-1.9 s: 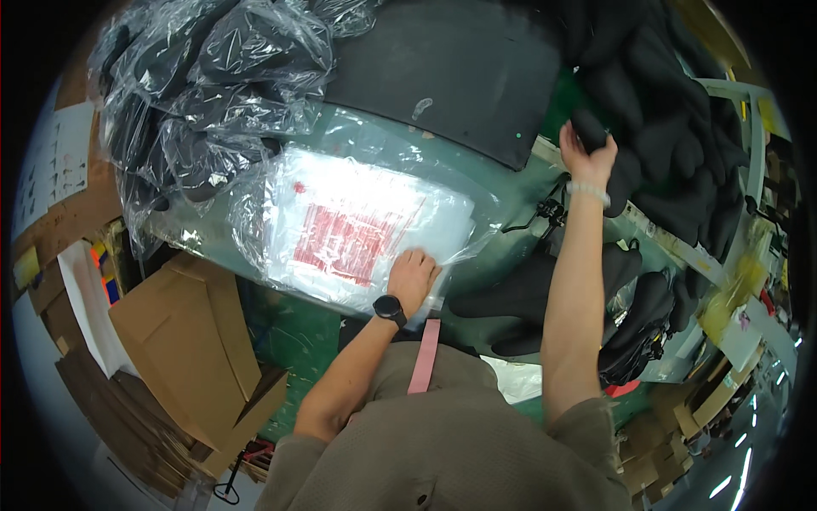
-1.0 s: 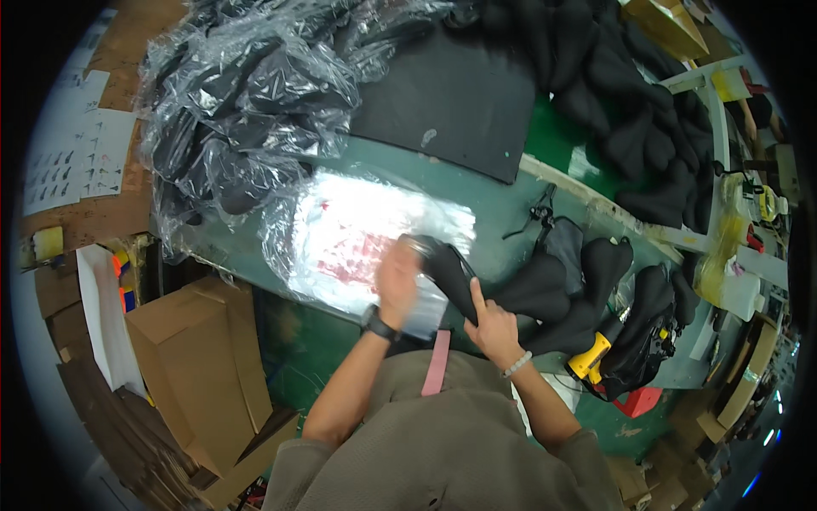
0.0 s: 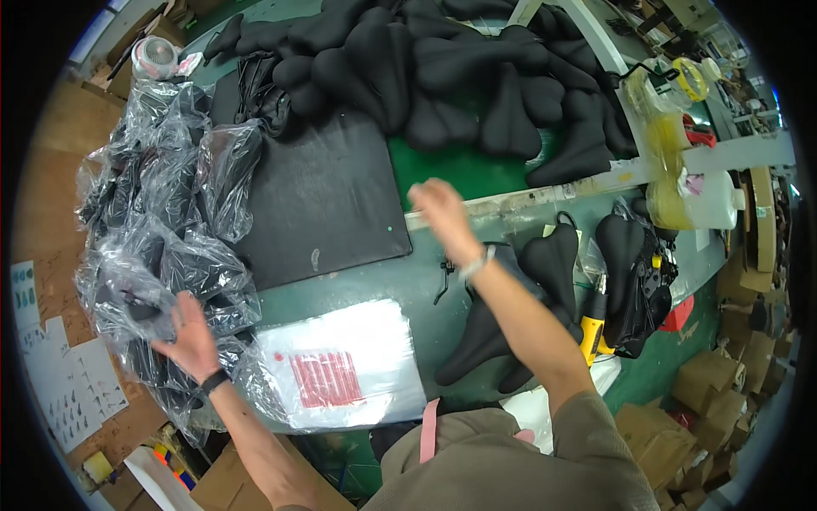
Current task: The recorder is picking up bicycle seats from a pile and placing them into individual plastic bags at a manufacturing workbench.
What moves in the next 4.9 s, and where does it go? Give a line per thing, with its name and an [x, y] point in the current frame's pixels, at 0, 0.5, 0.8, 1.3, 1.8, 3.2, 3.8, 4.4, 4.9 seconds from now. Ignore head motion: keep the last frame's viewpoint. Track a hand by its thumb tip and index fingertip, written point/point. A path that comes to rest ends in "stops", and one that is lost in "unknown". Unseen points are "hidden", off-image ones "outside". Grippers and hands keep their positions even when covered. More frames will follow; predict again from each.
black bicycle seat: [509, 121] [464, 172] [405, 284] [390, 265] [408, 304] [197, 269] [199, 279] hidden hidden
black bicycle seat: hidden hidden hidden hidden hidden [411, 76] [373, 206] [353, 286] [372, 372]
clear plastic bag with red print: [338, 367] [338, 367] [338, 367] [338, 367] [342, 368] [198, 269] [199, 279] hidden hidden
left hand: [168, 323]/[184, 296] [402, 364]/[390, 363] [404, 366]/[394, 365] [402, 370]/[396, 372] [381, 364]/[385, 362] [189, 328]/[201, 306] [397, 376]/[393, 377] [379, 372]/[365, 366] [338, 360]/[333, 346]
right hand: [414, 194]/[415, 196] [475, 190]/[482, 181] [434, 266]/[416, 246] [401, 285]/[423, 264] [443, 352]/[436, 315] [395, 160]/[421, 148] [400, 267]/[423, 240] [392, 326]/[398, 317] [431, 409]/[433, 370]

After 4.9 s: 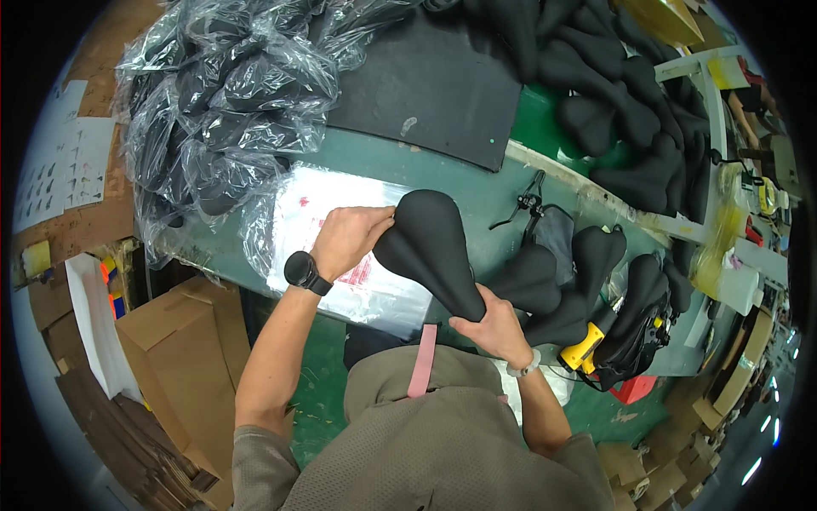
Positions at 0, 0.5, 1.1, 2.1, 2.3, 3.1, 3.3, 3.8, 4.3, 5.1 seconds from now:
black bicycle seat: [430, 249] [428, 258] [420, 255] [428, 294] [437, 289] [448, 232] [455, 234] [453, 246] stops
black bicycle seat: [526, 281] [526, 281] [526, 281] [526, 281] [526, 281] [526, 281] [526, 281] [524, 277] [520, 262] [520, 262]
small red and white lighter: hidden hidden hidden hidden hidden hidden hidden [544, 299] [534, 301] [473, 294]
left hand: [393, 222]/[392, 208] [389, 231]/[388, 226] [381, 223]/[377, 223] [408, 248]/[408, 233] [397, 256]/[416, 238] [388, 246]/[393, 251] [427, 272]/[427, 272] [446, 292]/[447, 290] [449, 285]/[445, 284] [450, 299]/[448, 296]
right hand: [453, 322]/[469, 286] [436, 328]/[454, 306] [448, 320]/[454, 295] [479, 354]/[482, 332] [489, 340]/[498, 317] [517, 253]/[514, 226] [524, 229]/[530, 205] [523, 302]/[542, 296] [529, 307]/[544, 295] [478, 277]/[467, 297]

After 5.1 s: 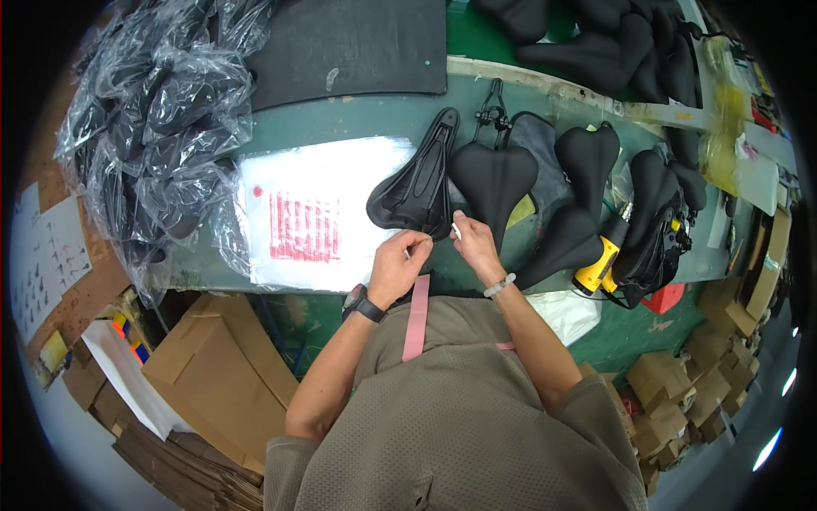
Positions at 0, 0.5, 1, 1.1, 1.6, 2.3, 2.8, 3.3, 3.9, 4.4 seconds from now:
black bicycle seat: [419, 187] [419, 187] [419, 187] [419, 187] [419, 187] [419, 187] [401, 213] [387, 213] [439, 186] [432, 200]
small red and white lighter: [456, 231] [454, 231] [403, 246] [398, 245] [393, 241] [545, 213] [538, 216] [530, 220] stops
left hand: [427, 245]/[426, 242] [411, 238]/[409, 235] [367, 252]/[368, 247] [367, 253]/[368, 247] [367, 252]/[369, 245] [357, 268]/[336, 247] [361, 210]/[375, 196] [353, 206]/[337, 196] [393, 232]/[375, 223] [388, 231]/[391, 232]
right hand: [457, 212]/[452, 236] [457, 217]/[456, 242] [399, 229]/[396, 252] [396, 230]/[392, 249] [393, 228]/[389, 247] [539, 214]/[551, 203] [448, 217]/[435, 165] [426, 276]/[443, 253] [457, 261]/[474, 242] [458, 272]/[475, 231]

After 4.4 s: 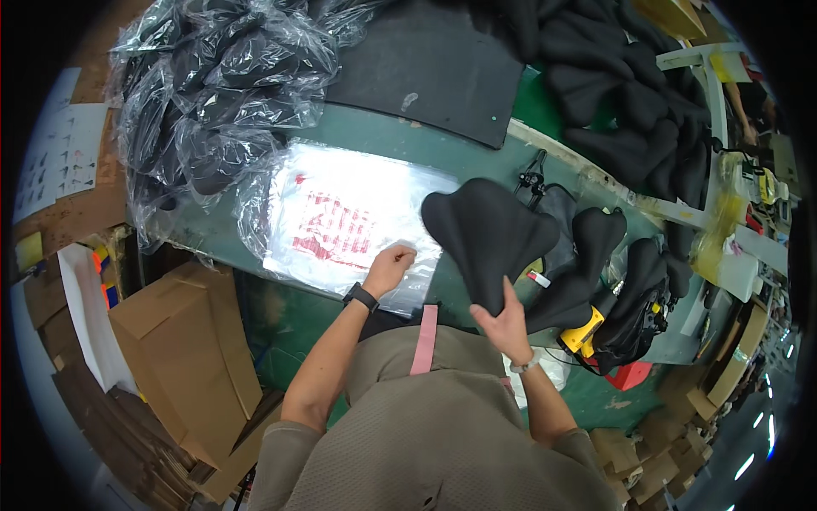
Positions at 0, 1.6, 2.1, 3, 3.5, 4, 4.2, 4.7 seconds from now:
black bicycle seat: [476, 236] [201, 87] [201, 87] hidden hidden hidden hidden hidden
black bicycle seat: [581, 92] [585, 78] [508, 96] [437, 213] [504, 212] [442, 237] [444, 236] [438, 241]
clear plastic bag with red print: [355, 224] [201, 87] [201, 87] hidden hidden hidden hidden hidden
left hand: [412, 254]/[412, 256] [298, 161]/[287, 151] [415, 261]/[411, 260] [398, 243]/[401, 246] [432, 271]/[422, 260] [412, 258]/[409, 259] [428, 264]/[418, 255] [409, 253]/[410, 255]
right hand: [475, 305]/[497, 274] [567, 104]/[587, 113] [525, 100]/[531, 112] [461, 280]/[480, 230] [508, 270]/[527, 241] [464, 314]/[478, 274] [466, 309]/[483, 270] [464, 311]/[477, 275]

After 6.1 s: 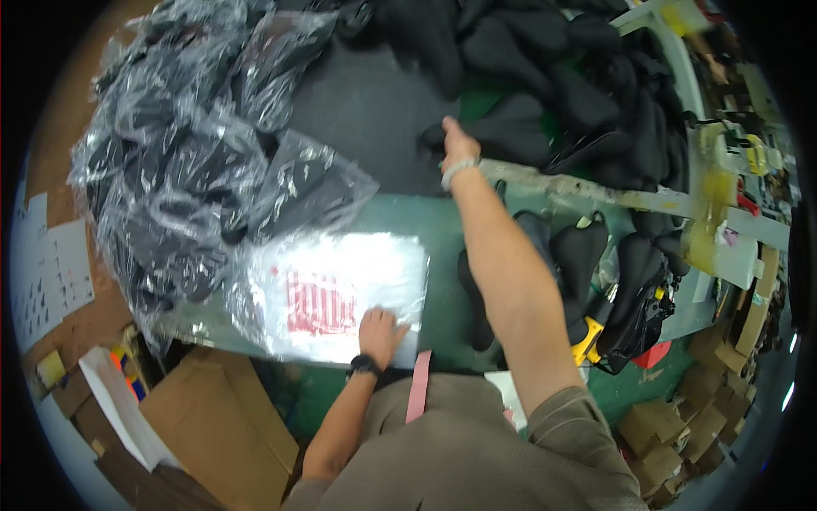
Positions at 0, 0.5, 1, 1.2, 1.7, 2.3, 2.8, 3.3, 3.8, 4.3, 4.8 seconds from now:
black bicycle seat: [504, 132] [499, 251] [387, 307] [415, 288] [184, 239] [213, 171] hidden hidden hidden hidden hidden
black bicycle seat: hidden hidden hidden hidden [573, 165] [589, 161] [445, 223] [389, 321] [384, 283] [397, 246] [400, 239]
black metal clamp tool: [489, 219] [489, 219] [489, 219] [489, 219] [489, 219] [489, 219] [489, 219] [489, 219] [489, 219] [523, 214] [413, 282]
clear plastic bag with red print: [345, 296] [344, 297] [381, 319] [398, 300] [187, 235] [213, 171] hidden hidden hidden hidden hidden
left hand: [402, 327]/[391, 323] [388, 313]/[388, 311] [440, 368]/[438, 360] [411, 390]/[411, 386] [195, 282]/[214, 260] [395, 320]/[383, 313] [391, 315]/[384, 314] [372, 302]/[321, 264] [397, 297]/[403, 286] [397, 276]/[428, 275] [402, 274]/[432, 271]
right hand: [442, 119]/[443, 138] [487, 326]/[506, 296] [442, 366]/[428, 333] [457, 365]/[464, 319] [327, 359]/[310, 314] [548, 160]/[550, 166] [452, 291]/[472, 261] [427, 363]/[426, 334] [417, 316]/[431, 310] [509, 219]/[538, 204] [421, 298]/[430, 261]

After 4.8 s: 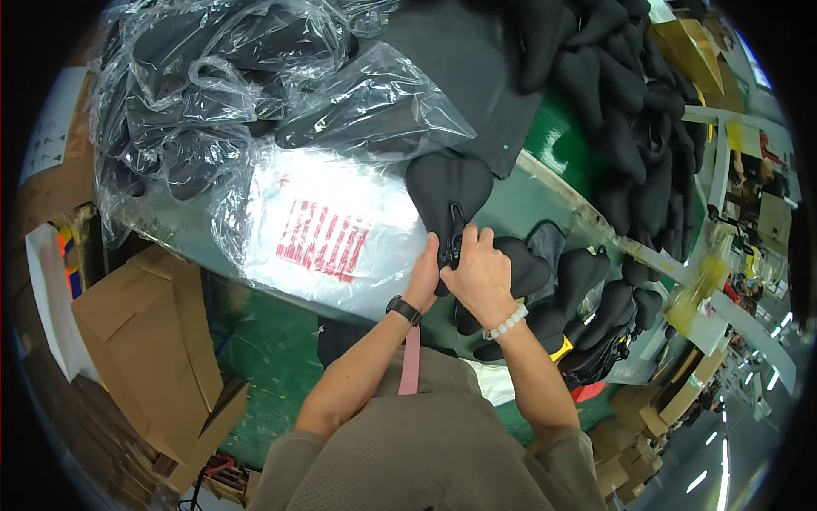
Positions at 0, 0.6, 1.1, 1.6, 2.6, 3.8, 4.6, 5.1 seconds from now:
black bicycle seat: [448, 198] [446, 194] [443, 201] [445, 205] [498, 240] [462, 256] [127, 219] [125, 229]
black metal clamp tool: [452, 245] [453, 226] [456, 178] [543, 190] hidden hidden [536, 212] [536, 212]
clear plastic bag with red print: [334, 233] [334, 233] [334, 233] [334, 233] [366, 214] [444, 313] [138, 217] [131, 232]
left hand: [428, 234]/[454, 241] [433, 238]/[456, 244] [435, 232]/[464, 245] [452, 268]/[446, 268] [432, 257]/[432, 253] [454, 408]/[452, 394] [155, 206]/[147, 213] [339, 148]/[322, 106]
right hand: [451, 264]/[472, 232] [452, 250]/[473, 221] [455, 205]/[475, 180] [533, 201]/[555, 183] [505, 268]/[499, 255] [529, 281]/[490, 267] [423, 226]/[434, 205] [413, 225]/[420, 209]

